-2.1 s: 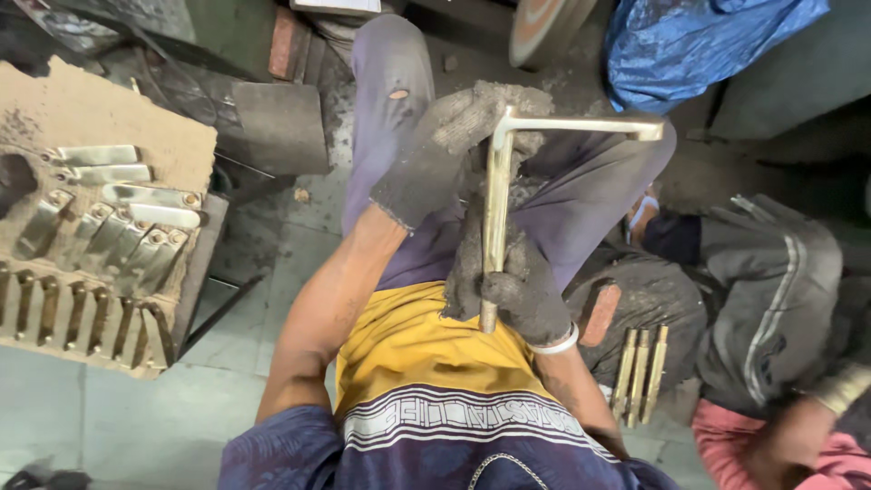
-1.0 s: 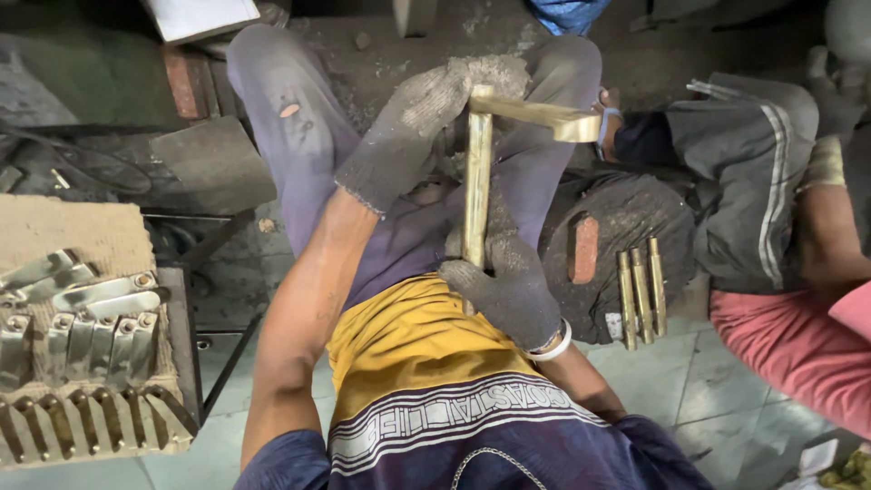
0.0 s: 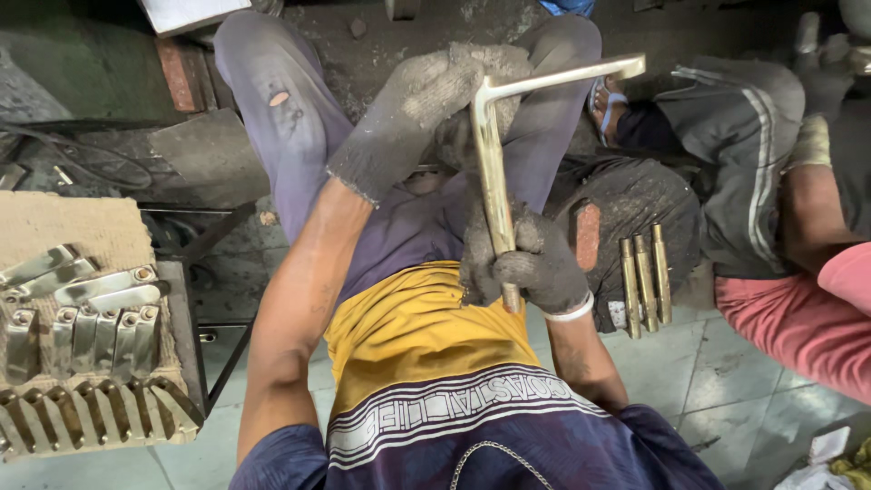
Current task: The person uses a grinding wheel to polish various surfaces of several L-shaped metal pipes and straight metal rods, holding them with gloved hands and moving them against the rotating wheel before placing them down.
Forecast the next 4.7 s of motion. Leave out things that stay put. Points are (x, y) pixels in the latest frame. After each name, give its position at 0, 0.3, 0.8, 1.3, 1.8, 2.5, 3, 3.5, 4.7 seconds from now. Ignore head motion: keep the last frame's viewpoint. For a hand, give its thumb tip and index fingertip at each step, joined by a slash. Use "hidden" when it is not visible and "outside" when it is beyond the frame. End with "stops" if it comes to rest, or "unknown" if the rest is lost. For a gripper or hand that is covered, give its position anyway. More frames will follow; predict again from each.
L-shaped brass pipe with flat arm: (490, 143) (492, 143) (494, 195) (446, 133) (444, 97) (446, 76) (442, 65) (437, 109) (491, 211)
left hand: (474, 80)/(506, 64) (484, 89)/(509, 109) (471, 199)/(466, 156) (385, 79)/(388, 41) (381, 28)/(439, 27) (431, 71)/(418, 38) (393, 36)/(435, 36) (420, 102)/(423, 69) (459, 117)/(460, 72)
right hand: (504, 270)/(482, 254) (504, 269)/(486, 253) (510, 199)/(502, 149) (475, 132)/(488, 131) (470, 103)/(480, 89) (452, 84)/(469, 60) (448, 73)/(452, 48) (456, 131)/(449, 100) (535, 229)/(535, 206)

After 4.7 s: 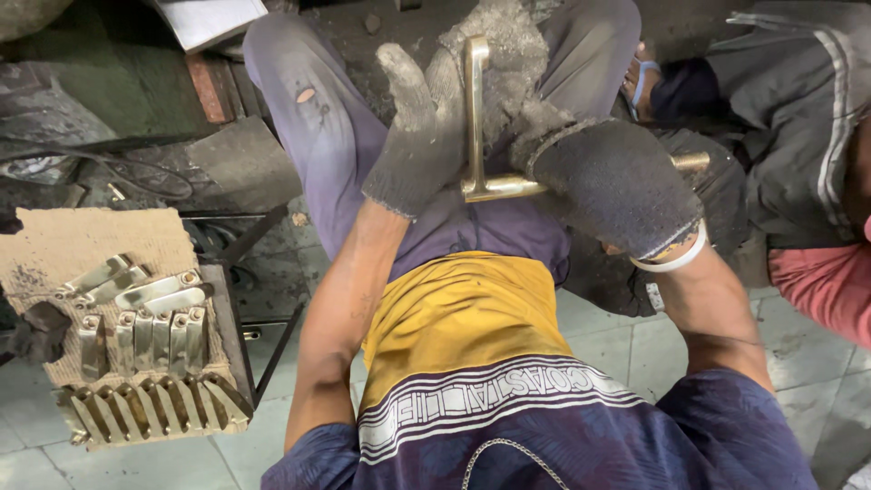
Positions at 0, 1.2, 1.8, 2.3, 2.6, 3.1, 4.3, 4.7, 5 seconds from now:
L-shaped brass pipe with flat arm: (504, 186) (448, 66) (447, 53) (451, 71) (454, 52) (466, 91) (462, 138) (488, 203) (508, 208)
left hand: (465, 93)/(460, 44) (441, 72)/(441, 38) (414, 34)/(439, 34) (419, 47)/(433, 34) (426, 41)/(440, 40) (412, 22)/(454, 32) (429, 85)/(433, 70) (447, 109)/(455, 107) (444, 125)/(479, 91)
right hand: (551, 202)/(549, 178) (455, 74)/(467, 47) (447, 66)/(447, 33) (457, 79)/(469, 57) (449, 56)/(450, 32) (482, 89)/(497, 71) (478, 143)/(478, 114) (530, 199)/(524, 186) (549, 198)/(541, 185)

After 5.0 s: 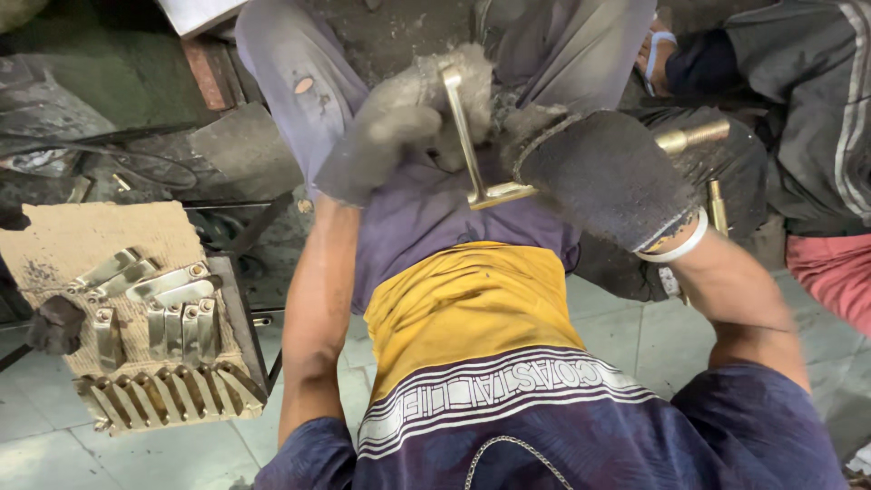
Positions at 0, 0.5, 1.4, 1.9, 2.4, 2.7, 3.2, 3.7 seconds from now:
L-shaped brass pipe with flat arm: (506, 193) (560, 120) (491, 12) outside outside outside outside outside
left hand: (437, 106)/(473, 68) (442, 77)/(464, 82) outside outside outside outside outside/(391, 1) outside
right hand: (551, 182)/(543, 168) (622, 132)/(704, 57) (447, 19)/(456, 6) outside outside outside outside outside

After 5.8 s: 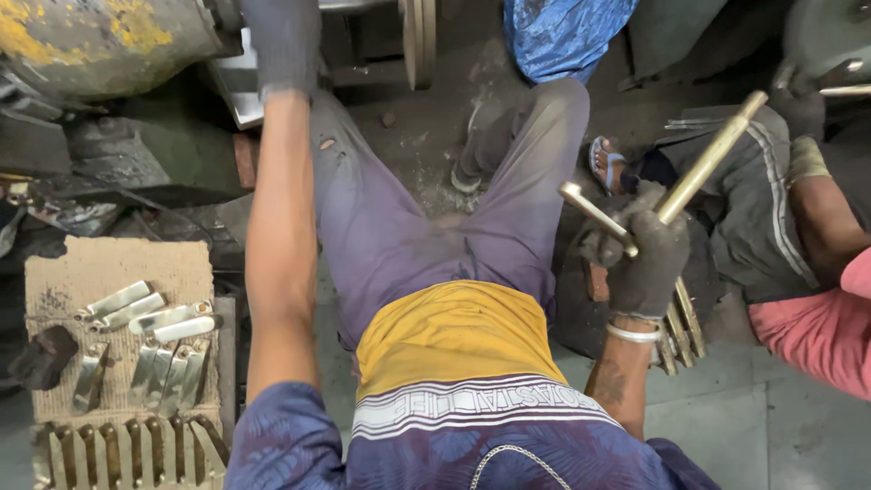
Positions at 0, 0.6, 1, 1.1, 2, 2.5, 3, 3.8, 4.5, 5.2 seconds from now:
L-shaped brass pipe with flat arm: (670, 208) (572, 201) (563, 166) (543, 144) (478, 105) (469, 103) (522, 169) (379, 128) (377, 116) (360, 124)
right hand: (638, 215)/(626, 221) (531, 207)/(551, 182) (529, 165)/(536, 153) (522, 139)/(529, 128) (480, 83)/(475, 94) (480, 90)/(470, 113) (487, 201)/(508, 172) (462, 130)/(449, 117) (446, 114)/(440, 100) (439, 109)/(434, 106)

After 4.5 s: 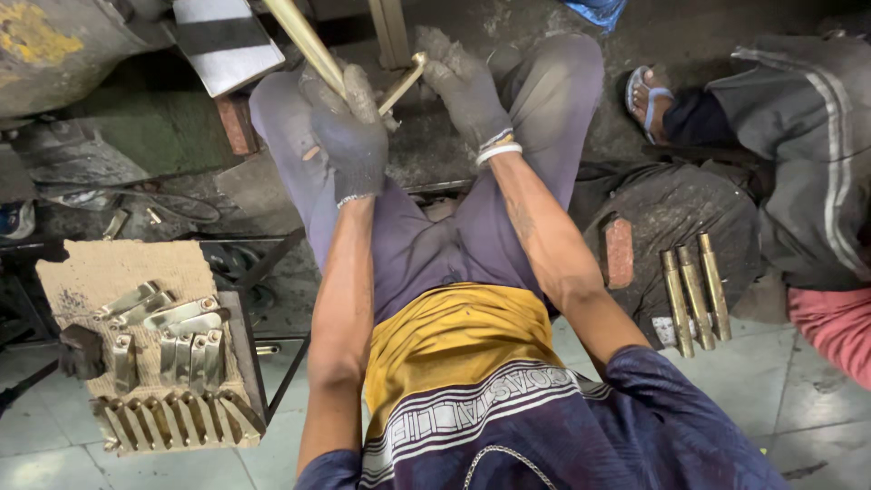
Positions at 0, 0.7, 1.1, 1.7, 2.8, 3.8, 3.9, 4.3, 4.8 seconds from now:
L-shaped brass pipe with flat arm: (340, 84) (324, 89) (339, 68) (352, 71) (379, 205) (384, 90) (383, 84) (375, 70) (384, 74)
reddish polishing compound bar: (618, 253) (618, 253) (618, 253) (618, 253) (618, 253) (534, 196) (476, 168) (410, 118) (522, 106)
left hand: (358, 70)/(340, 66) (333, 75)/(342, 86) (337, 33)/(342, 55) (345, 39)/(352, 57) (414, 222)/(398, 204) (391, 97)/(374, 88) (394, 94)/(381, 82) (382, 81)/(367, 67) (386, 87)/(373, 78)
right hand: (428, 67)/(420, 46) (418, 65)/(412, 59) (424, 66)/(421, 74) (422, 71)/(418, 70) (521, 192)/(518, 153) (543, 196)/(543, 153) (481, 168)/(479, 135) (400, 96)/(391, 93) (528, 95)/(534, 82)

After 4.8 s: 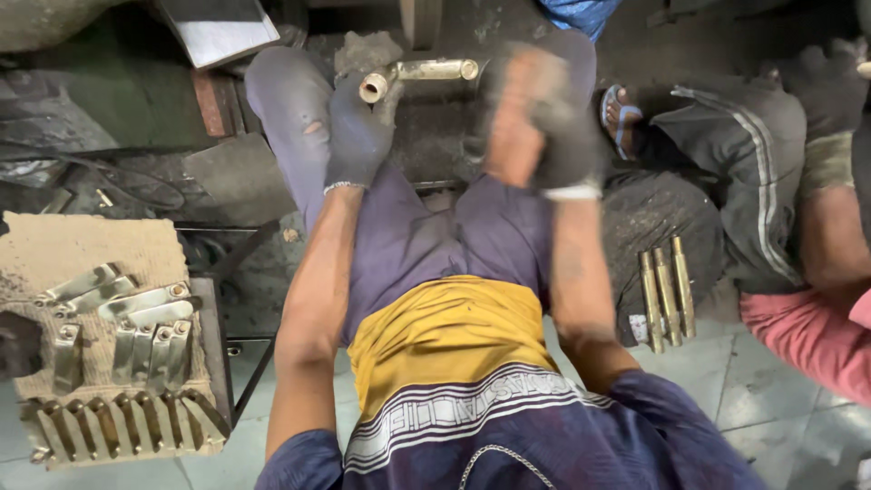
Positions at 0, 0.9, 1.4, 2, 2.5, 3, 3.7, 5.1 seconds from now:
L-shaped brass pipe with flat arm: (395, 75) (421, 126) (383, 70) (375, 49) (372, 49) (379, 47) (384, 46) (383, 190)
reddish polishing compound bar: (520, 117) (600, 220) stops
left hand: (396, 87)/(383, 78) (423, 159)/(419, 136) (389, 90)/(391, 62) (379, 64)/(380, 54) (375, 64)/(376, 53) (386, 64)/(385, 54) (389, 64)/(388, 65) (405, 168)/(399, 139)
right hand: (529, 106)/(534, 95) (513, 180)/(521, 137) (462, 110)/(463, 103) (452, 69)/(460, 70) (444, 64)/(455, 68) (454, 58)/(465, 67) (461, 54)/(486, 69) (479, 213)/(495, 180)

